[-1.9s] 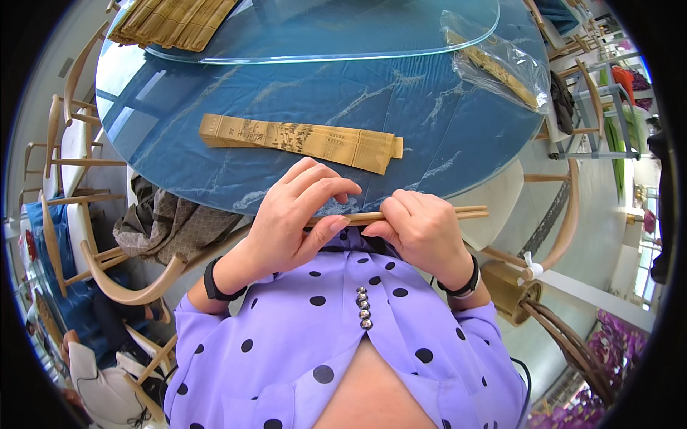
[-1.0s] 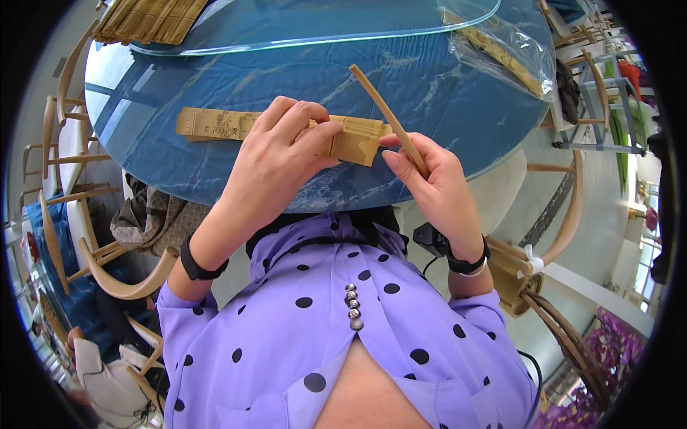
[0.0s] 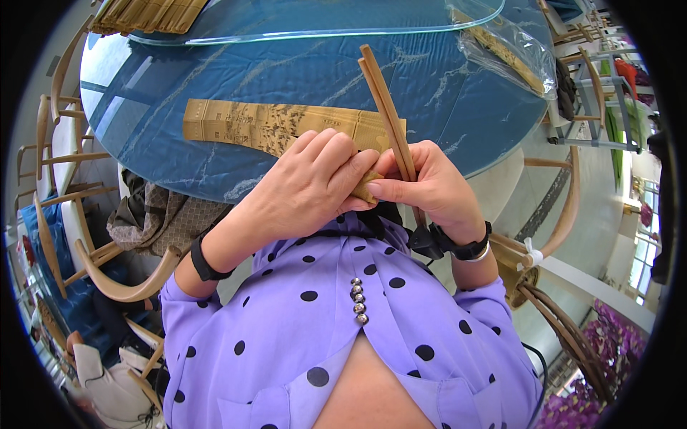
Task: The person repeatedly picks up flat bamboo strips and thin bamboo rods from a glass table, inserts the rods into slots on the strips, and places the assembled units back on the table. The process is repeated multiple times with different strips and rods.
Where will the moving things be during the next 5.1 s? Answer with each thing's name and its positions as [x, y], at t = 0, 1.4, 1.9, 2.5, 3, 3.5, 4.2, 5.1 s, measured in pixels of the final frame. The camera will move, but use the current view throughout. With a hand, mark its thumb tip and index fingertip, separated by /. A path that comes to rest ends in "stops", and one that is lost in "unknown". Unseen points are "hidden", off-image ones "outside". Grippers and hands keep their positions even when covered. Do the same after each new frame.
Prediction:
pair of wooden chopsticks: [395, 133] [450, 172] [436, 173] [380, 173] [372, 168] [369, 166] [347, 156] [348, 156]
printed tan paper chopstick sleeve: [277, 139] [254, 134] [255, 120] [240, 99] [237, 90] [241, 98] [172, 113] [184, 113]
left hand: [370, 208]/[373, 154] [343, 170]/[346, 128] [349, 164]/[350, 114] [268, 131]/[298, 138] [289, 126]/[305, 146] [310, 128]/[327, 136] [208, 114]/[239, 110] [240, 118]/[276, 117]
right hand: [371, 186]/[371, 187] [427, 183]/[458, 160] [415, 180]/[433, 160] [376, 185]/[383, 152] [368, 180]/[373, 142] [369, 179]/[373, 141] [417, 205]/[416, 180] [419, 210]/[419, 188]

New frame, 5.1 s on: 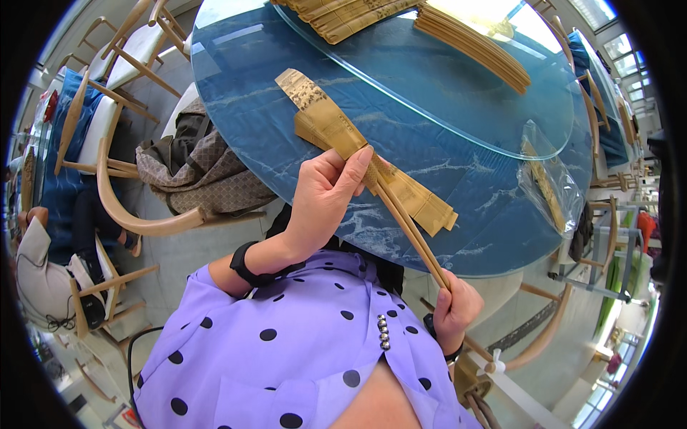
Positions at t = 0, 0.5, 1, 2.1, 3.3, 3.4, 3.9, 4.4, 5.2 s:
pair of wooden chopsticks: [406, 221] [406, 219] [404, 219] [411, 227] [433, 247] [437, 250] [443, 261] [449, 269] [452, 265]
printed tan paper chopstick sleeve: [323, 116] [330, 115] [331, 119] [332, 133] [348, 147] [355, 148] [362, 163] [372, 176] [370, 179]
left hand: [362, 150]/[382, 165] [370, 152]/[393, 166] [370, 156]/[396, 179] [365, 158]/[391, 177] [352, 149]/[378, 161] [362, 155]/[387, 169] [361, 157]/[386, 169] stops
right hand: [441, 285]/[445, 269] [441, 284]/[446, 268] [438, 282]/[444, 268] [441, 269]/[446, 258] [443, 269]/[449, 260] [442, 268]/[448, 259] [443, 268]/[448, 260] [438, 269]/[448, 260] [450, 265]/[451, 256]

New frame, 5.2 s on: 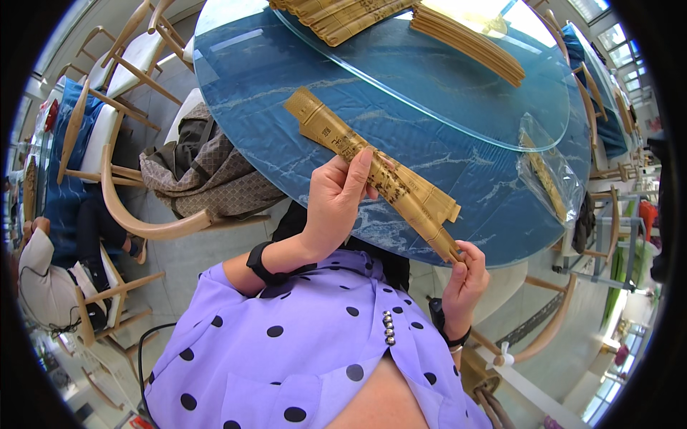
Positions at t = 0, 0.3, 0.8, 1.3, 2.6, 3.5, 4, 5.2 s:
pair of wooden chopsticks: [457, 256] [462, 260] [435, 264] [407, 267] hidden hidden hidden hidden
printed tan paper chopstick sleeve: [376, 173] [380, 173] [387, 184] [354, 166] [356, 187] [379, 73] outside hidden
left hand: [368, 153]/[389, 168] [355, 144]/[380, 156] [366, 154]/[389, 163] [331, 105]/[348, 119] [344, 129]/[356, 145] [390, 78]/[387, 64] outside [359, 207]/[368, 183]
right hand: [455, 256]/[456, 248] [472, 259]/[471, 240] [470, 258]/[474, 237] [405, 275]/[409, 247] [377, 294]/[381, 278] [400, 271]/[407, 252] [458, 194]/[461, 182] [473, 86]/[480, 83]

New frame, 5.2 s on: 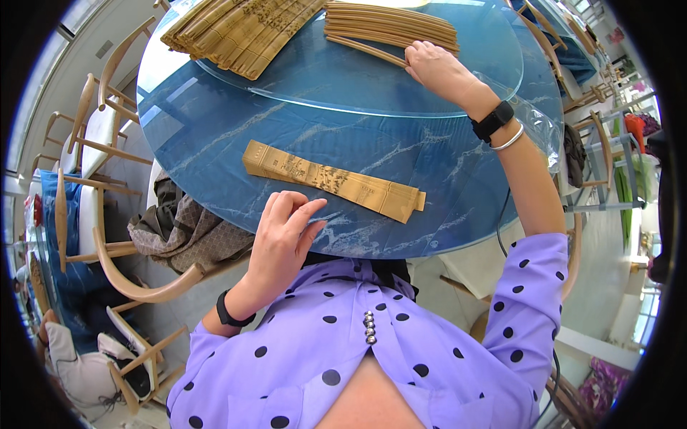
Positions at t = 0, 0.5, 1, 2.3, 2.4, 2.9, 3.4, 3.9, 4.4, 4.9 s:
pair of wooden chopsticks: [384, 56] [415, 110] [440, 190] [397, 187] [388, 190] [391, 194] [443, 228] [422, 234] [400, 230] [384, 229]
printed tan paper chopstick sleeve: [331, 179] [331, 179] [331, 182] [318, 216] [317, 215] [307, 210] [284, 201] [288, 194] [283, 187] [286, 178]
left hand: [320, 226]/[321, 203] [360, 229]/[378, 189] [358, 212]/[375, 188] [379, 265]/[385, 232] [378, 256]/[381, 228] [375, 244]/[371, 216] [360, 234]/[354, 199] [361, 237]/[358, 202] [296, 221]/[302, 223] [314, 202]/[339, 211]
right hand: [409, 64]/[414, 59] [454, 140]/[456, 140] [442, 231]/[441, 236] [386, 252]/[389, 247] [386, 246]/[391, 241] [403, 240]/[400, 232] [467, 248]/[482, 223] [449, 250]/[456, 228] [423, 249]/[431, 227] [415, 256]/[425, 233]

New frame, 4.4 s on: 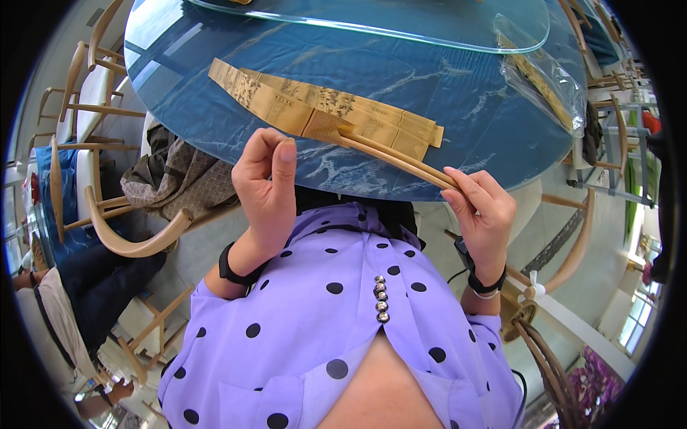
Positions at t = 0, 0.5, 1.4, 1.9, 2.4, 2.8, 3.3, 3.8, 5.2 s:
pair of wooden chopsticks: [413, 167] [394, 164] [378, 151] [388, 157] [390, 160] [389, 162] [393, 166] [390, 156] [396, 162]
printed tan paper chopstick sleeve: [273, 107] [277, 94] [241, 89] [254, 88] [248, 92] [254, 96] [260, 98] [235, 100] [268, 79]
left hand: [287, 146]/[296, 151] [310, 124]/[342, 137] [283, 96]/[316, 105] [296, 101]/[335, 106] [305, 110]/[342, 112] [299, 111]/[339, 114] [314, 118]/[346, 121] [264, 104]/[299, 104] [305, 97]/[346, 107]
right hand: [439, 192]/[449, 167] [429, 200]/[443, 172] [436, 200]/[445, 174] [446, 215]/[456, 193] [443, 212]/[451, 193] [440, 211]/[450, 190] [432, 210]/[443, 186] [443, 189]/[452, 184] [452, 210]/[445, 234]

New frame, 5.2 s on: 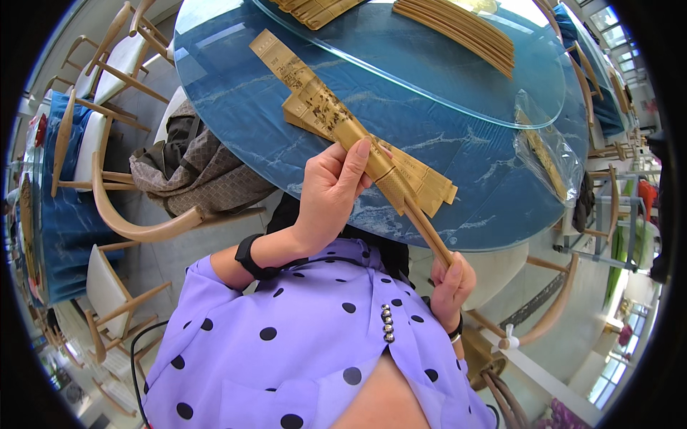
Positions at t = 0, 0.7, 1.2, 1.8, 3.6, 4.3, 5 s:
pair of wooden chopsticks: [412, 211] [427, 228] [429, 243] [398, 234] [394, 251] hidden hidden
printed tan paper chopstick sleeve: [333, 116] [339, 125] [344, 135] [344, 122] [377, 123] [357, 121] [372, 123]
left hand: [360, 141]/[388, 157] [351, 133]/[385, 144] [349, 136]/[379, 152] [344, 112]/[359, 134] [376, 143]/[377, 169] [366, 122]/[383, 155] [381, 147]/[387, 184]
right hand: [454, 259]/[443, 279] [450, 254]/[442, 271] [439, 256]/[434, 271] [393, 264]/[406, 241] [382, 259]/[397, 249] [383, 252]/[396, 240] [382, 247]/[393, 245]

